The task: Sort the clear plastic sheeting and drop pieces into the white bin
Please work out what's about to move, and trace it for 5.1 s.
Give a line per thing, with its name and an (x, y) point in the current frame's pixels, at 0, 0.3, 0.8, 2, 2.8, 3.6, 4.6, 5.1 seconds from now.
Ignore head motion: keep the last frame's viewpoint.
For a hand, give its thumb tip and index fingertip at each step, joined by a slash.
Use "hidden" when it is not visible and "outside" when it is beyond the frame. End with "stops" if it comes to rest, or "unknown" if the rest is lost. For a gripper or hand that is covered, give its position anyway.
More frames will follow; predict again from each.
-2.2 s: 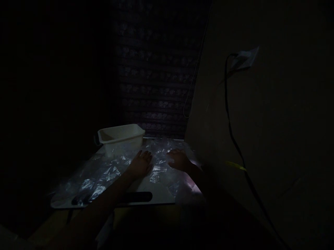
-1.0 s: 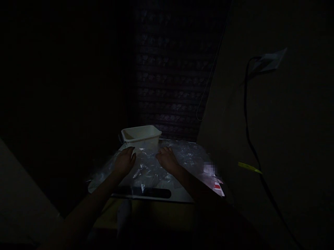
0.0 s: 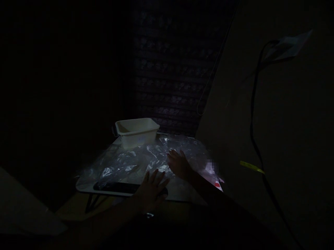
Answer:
clear plastic sheet piece: (159, 181) (159, 182) (159, 182) (158, 185) (165, 185) (176, 189) (170, 190) (168, 193)
left hand: (166, 198)/(170, 180) (166, 204)/(174, 186) (140, 191)/(153, 175) (148, 196)/(148, 193) (150, 189)/(151, 191) (158, 183)/(156, 185) (155, 184)/(156, 172) (154, 185)/(154, 172)
right hand: (168, 164)/(166, 156) (156, 167)/(154, 156) (173, 162)/(166, 156) (163, 218)/(157, 193) (178, 207)/(176, 203) (192, 204)/(192, 206) (187, 208)/(184, 199) (176, 221)/(173, 208)

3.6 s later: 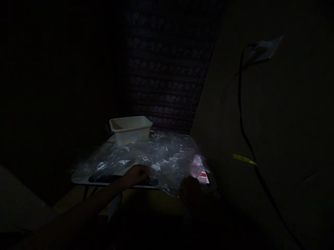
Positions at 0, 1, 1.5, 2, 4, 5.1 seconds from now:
clear plastic sheet piece: (166, 179) (160, 180) (159, 184) (159, 186) (144, 198) (154, 167)
left hand: (149, 174)/(148, 177) (146, 176)/(148, 166) (146, 177)/(147, 166) (146, 178)/(146, 166) (134, 180)/(137, 180) (147, 154)/(141, 145)
right hand: (179, 191)/(180, 194) (175, 195)/(173, 188) (165, 207)/(163, 196) (163, 213)/(160, 220) (164, 180)/(161, 181) (163, 153)/(163, 147)

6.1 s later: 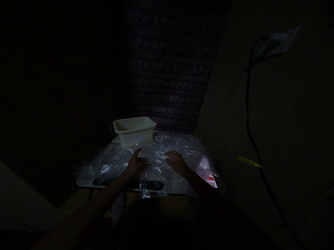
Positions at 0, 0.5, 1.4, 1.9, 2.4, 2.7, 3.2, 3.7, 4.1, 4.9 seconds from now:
left hand: (147, 162)/(141, 149) (146, 161)/(143, 154) (148, 161)/(145, 157) (147, 161)/(145, 158) (147, 161)/(145, 158) (148, 162)/(146, 158) (142, 171)/(145, 158) (143, 168)/(145, 169) (143, 164)/(143, 165) (145, 166)/(144, 164)
right hand: (167, 160)/(164, 156) (166, 158)/(168, 157) (168, 159)/(170, 140) (175, 158)/(173, 161) (169, 163)/(167, 160) (168, 164)/(169, 166) (169, 163)/(170, 159) (172, 164)/(168, 164) (170, 170)/(164, 164) (166, 165)/(164, 169)

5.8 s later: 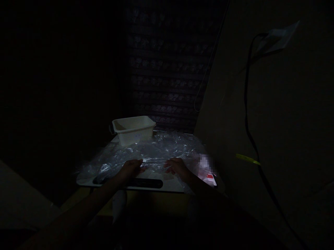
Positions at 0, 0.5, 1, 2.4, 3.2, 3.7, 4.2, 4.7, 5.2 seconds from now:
clear plastic sheet piece: (154, 162) (155, 163) (155, 162) (155, 166) (155, 165) (157, 161) (149, 145) (148, 155) (149, 160)
left hand: (144, 161)/(142, 166) (145, 161)/(141, 164) (142, 160)/(140, 160) (142, 170)/(138, 163) (140, 163)/(137, 160) (154, 168)/(156, 162) (141, 145)/(144, 144) (143, 153)/(145, 153) (145, 162)/(146, 157)
right hand: (167, 162)/(166, 165) (168, 161)/(168, 162) (169, 160)/(171, 157) (168, 163)/(170, 162) (168, 163)/(168, 158) (163, 156)/(165, 152) (173, 144)/(168, 147) (162, 157)/(160, 157) (164, 157)/(162, 159)

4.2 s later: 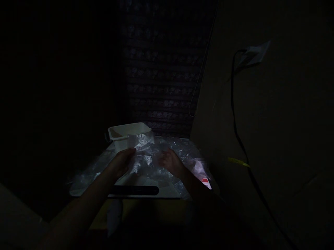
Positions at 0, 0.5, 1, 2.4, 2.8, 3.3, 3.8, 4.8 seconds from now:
clear plastic sheet piece: (145, 151) (144, 162) (145, 167) (147, 166) (148, 167) (147, 168) (155, 169) (151, 170)
left hand: (137, 152)/(139, 151) (139, 160)/(141, 160) (141, 169)/(142, 164) unknown
right hand: (169, 150)/(163, 153) (158, 163)/(156, 164) (159, 164)/(158, 165) (159, 166)/(158, 165) (162, 166)/(160, 163) (159, 164)/(161, 156) (163, 157)/(163, 151) (157, 157)/(158, 153)

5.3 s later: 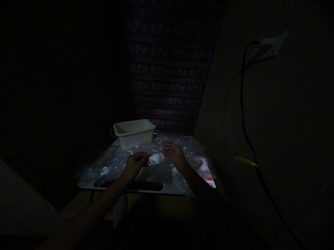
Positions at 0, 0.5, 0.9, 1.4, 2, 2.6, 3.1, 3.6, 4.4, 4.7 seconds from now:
clear plastic sheet piece: (157, 165) (154, 164) (154, 169) (152, 166) (152, 170) (151, 166) (151, 166) (151, 159) (149, 154) (152, 162)
left hand: (149, 156)/(150, 157) (147, 157)/(147, 159) (154, 161)/(151, 166) (144, 157)/(142, 161) (151, 162)/(150, 165) (143, 158)/(143, 160) (145, 157)/(144, 161) (139, 150)/(139, 154) (139, 150)/(141, 148) (149, 158)/(152, 161)
right hand: (162, 151)/(162, 147) (161, 156)/(161, 159) (155, 164)/(155, 166) (162, 170)/(162, 171) (153, 169)/(157, 171) (160, 171)/(164, 176) (160, 170)/(159, 168) (165, 151)/(164, 155) (158, 149)/(160, 150) (157, 157)/(159, 158)

